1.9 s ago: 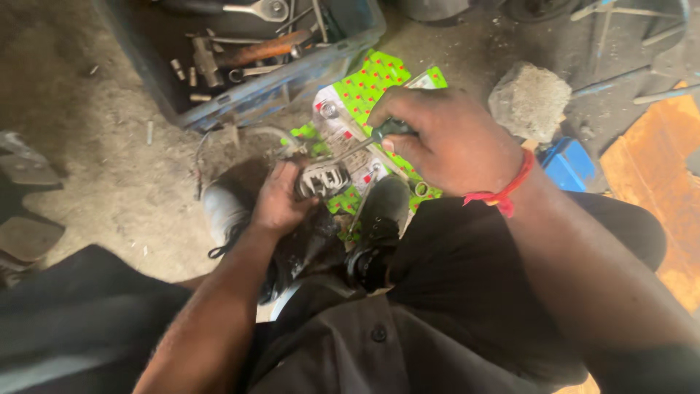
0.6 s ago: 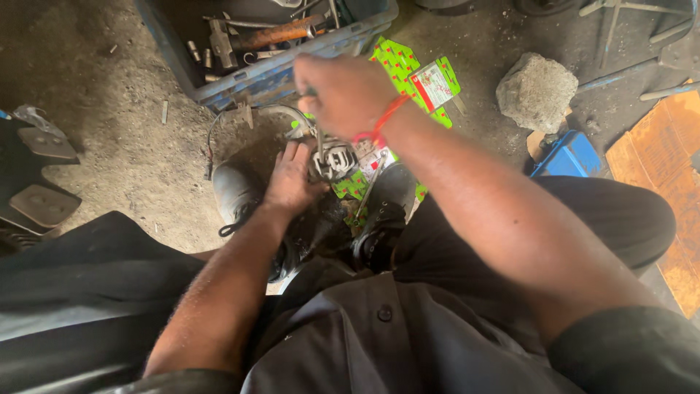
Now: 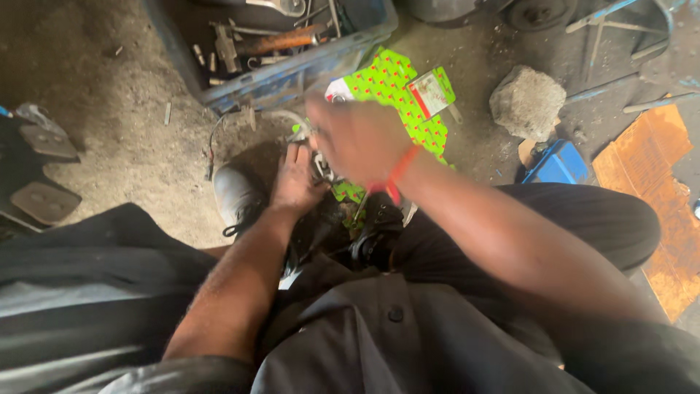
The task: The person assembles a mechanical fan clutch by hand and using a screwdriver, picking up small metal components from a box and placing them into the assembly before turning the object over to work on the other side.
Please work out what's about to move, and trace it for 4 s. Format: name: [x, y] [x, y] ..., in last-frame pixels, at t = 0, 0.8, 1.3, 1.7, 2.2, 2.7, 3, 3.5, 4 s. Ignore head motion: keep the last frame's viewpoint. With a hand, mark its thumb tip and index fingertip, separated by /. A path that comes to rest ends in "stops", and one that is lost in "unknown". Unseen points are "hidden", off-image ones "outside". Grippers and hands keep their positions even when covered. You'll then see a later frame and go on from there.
finned aluminium fan clutch cover: [325, 167] [330, 165] [327, 165] [328, 173] [331, 180] [326, 172] [328, 172] [322, 175] [321, 178]
round fan clutch body with cable: [311, 151] [316, 149] [314, 150] [318, 158] [320, 165] [317, 156] [316, 157] [309, 159] [309, 161]
dark green-handled screwdriver: [335, 127] [360, 139] [364, 138] [341, 141] [326, 143] [372, 135] [325, 139] [311, 103] [291, 91]
left hand: [327, 189]/[312, 148] [321, 192]/[308, 147] [297, 136]/[296, 136] [328, 139]/[270, 139] [329, 146]/[273, 148] [305, 144]/[299, 155] [290, 171]/[281, 168] [298, 170]/[285, 173] [298, 173]/[288, 174]
right hand: [319, 142]/[324, 113] [347, 144]/[356, 131] [363, 136]/[370, 123] [348, 131]/[355, 120] [336, 126]/[345, 110] [405, 120]/[415, 108] [364, 120]/[372, 108] [340, 58]/[351, 51] [294, 36]/[301, 27]

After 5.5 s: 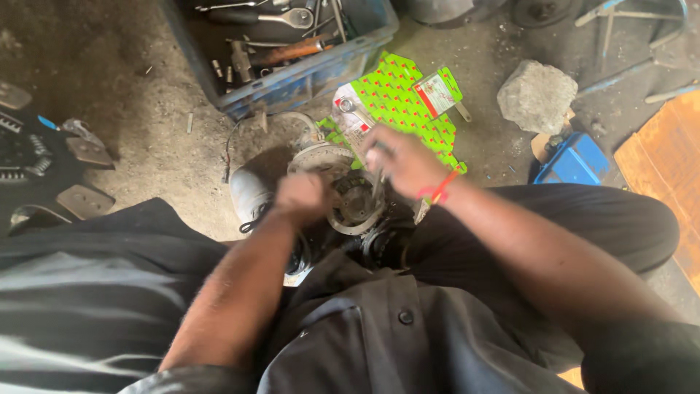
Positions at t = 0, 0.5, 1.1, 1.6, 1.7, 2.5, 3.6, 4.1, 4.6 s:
finned aluminium fan clutch cover: [352, 204] [375, 201] [415, 123] [398, 127] [396, 128] [385, 161] [226, 27] stops
round fan clutch body with cable: [320, 163] [320, 163] [320, 163] [320, 163] [320, 163] [320, 163] [320, 163] [329, 175] [294, 188]
dark green-handled screwdriver: [380, 173] [477, 124] [461, 134] [452, 140] stops
left hand: [334, 193]/[318, 192] [369, 235]/[366, 216] [329, 109]/[360, 100] [312, 93]/[352, 103] [306, 87]/[355, 90] [346, 108]/[336, 106] [278, 214]/[285, 147] [284, 202]/[274, 124] outside
right hand: [367, 154]/[366, 149] [483, 89]/[484, 76] [419, 124]/[411, 101] [392, 179]/[400, 139] [386, 203]/[382, 171] [385, 177]/[386, 152] [427, 159]/[419, 139] [349, 192]/[336, 158] [312, 149]/[307, 135]

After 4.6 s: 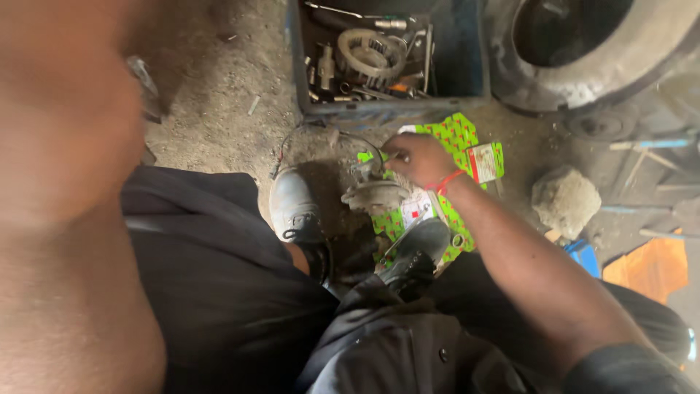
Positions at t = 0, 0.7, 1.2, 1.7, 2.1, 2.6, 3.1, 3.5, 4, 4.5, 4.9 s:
finned aluminium fan clutch cover: [370, 57] [332, 43] outside outside outside outside stops
round fan clutch body with cable: [375, 193] [375, 193] [375, 193] [363, 189] [467, 214] outside outside outside outside outside outside
left hand: [318, 102]/outside [91, 48]/outside [152, 46]/[131, 20] outside outside [586, 277]/outside [571, 262]/[662, 188] [536, 242]/[611, 172] [517, 210]/[554, 157] [543, 214]/[600, 157] [553, 224]/[616, 171]
right hand: [387, 164]/[387, 149] [365, 105]/[361, 78] [322, 44]/[328, 35] [378, 203]/[374, 169] [473, 219]/[484, 172] outside outside/[693, 186] outside/[668, 177] outside/[696, 167] outside/[668, 160] outside/[667, 166]

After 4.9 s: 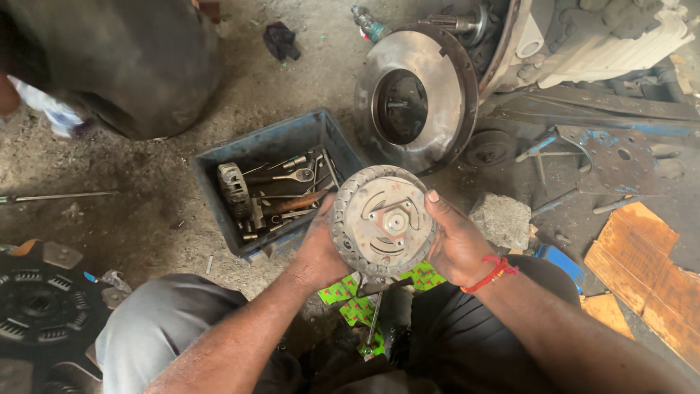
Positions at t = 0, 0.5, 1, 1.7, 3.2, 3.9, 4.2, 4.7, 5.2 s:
round fan clutch body with cable: [384, 221] hidden hidden [348, 226] [300, 208] [338, 184] [381, 152] [386, 88] [408, 46]
left hand: [376, 252]/[378, 210] [380, 258]/[366, 197] [382, 262]/[364, 198] [384, 269]/[367, 196] [368, 230]/[364, 204] [316, 189]/[323, 183] [322, 194]/[321, 180] [352, 219]/[347, 196] [352, 221]/[348, 196]
right hand: [434, 194]/[400, 195] [422, 218]/[401, 197] [416, 226]/[395, 201] [422, 215]/[395, 202] [446, 186]/[432, 173] [437, 183]/[405, 170] [439, 178]/[413, 167] [443, 176]/[412, 169] [447, 175]/[410, 170]

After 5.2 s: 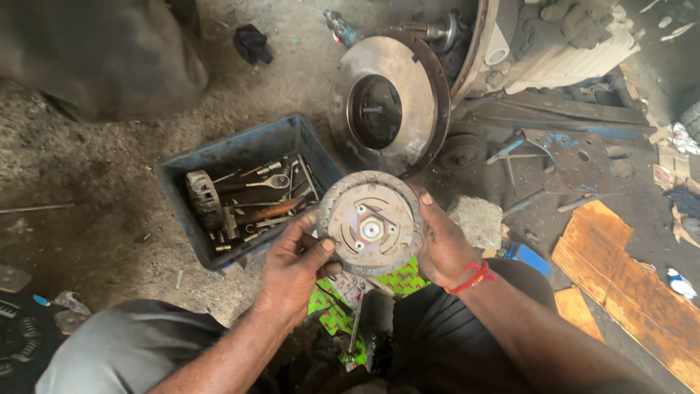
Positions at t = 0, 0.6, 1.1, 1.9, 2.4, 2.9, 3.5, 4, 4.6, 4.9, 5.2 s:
round fan clutch body with cable: [370, 223] [369, 227] [365, 232] [368, 238] [369, 240] [369, 245] [361, 246] [339, 257] [305, 259] [312, 261] [313, 258]
left hand: [331, 243]/[326, 216] [335, 245]/[327, 216] [337, 247]/[329, 220] [329, 259]/[332, 225] [332, 258]/[333, 226] [337, 260]/[339, 226] [308, 225]/[340, 218] [294, 233]/[292, 224] [262, 241]/[274, 223] [274, 244]/[275, 230] [272, 241]/[271, 230]
right hand: [428, 196]/[390, 190] [412, 208]/[391, 193] [394, 229]/[384, 208] [415, 209]/[377, 214] [409, 213]/[379, 212] [382, 236]/[372, 215] [391, 234]/[358, 206] [391, 239]/[372, 193] [323, 329]/[321, 194] [328, 318]/[324, 208] [331, 312]/[322, 204]

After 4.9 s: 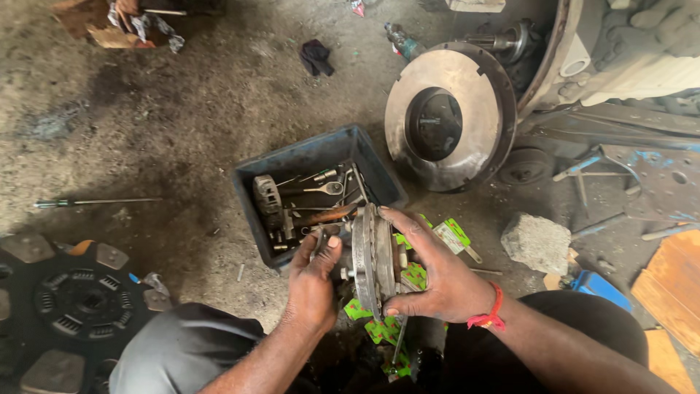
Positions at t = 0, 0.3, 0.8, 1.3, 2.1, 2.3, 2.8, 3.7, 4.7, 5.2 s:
round fan clutch body with cable: [372, 260] [372, 258] [369, 259] [372, 260] [365, 257] [360, 260] [365, 263] [361, 272] [340, 265] [346, 258]
left hand: [335, 241]/[336, 228] [334, 238]/[331, 228] [332, 236]/[329, 228] [343, 242]/[334, 230] [322, 237]/[330, 227] [312, 238]/[345, 228] [312, 237]/[351, 234] [356, 246]/[377, 235] [336, 225]/[370, 220] [337, 226]/[372, 222]
right hand: [388, 317]/[388, 211] [389, 311]/[388, 208] [391, 311]/[385, 214] [395, 289]/[385, 203] [403, 276]/[388, 217] [395, 280]/[392, 225] [397, 279]/[399, 243] [386, 307]/[389, 264] [392, 301]/[383, 222] [398, 276]/[383, 212]

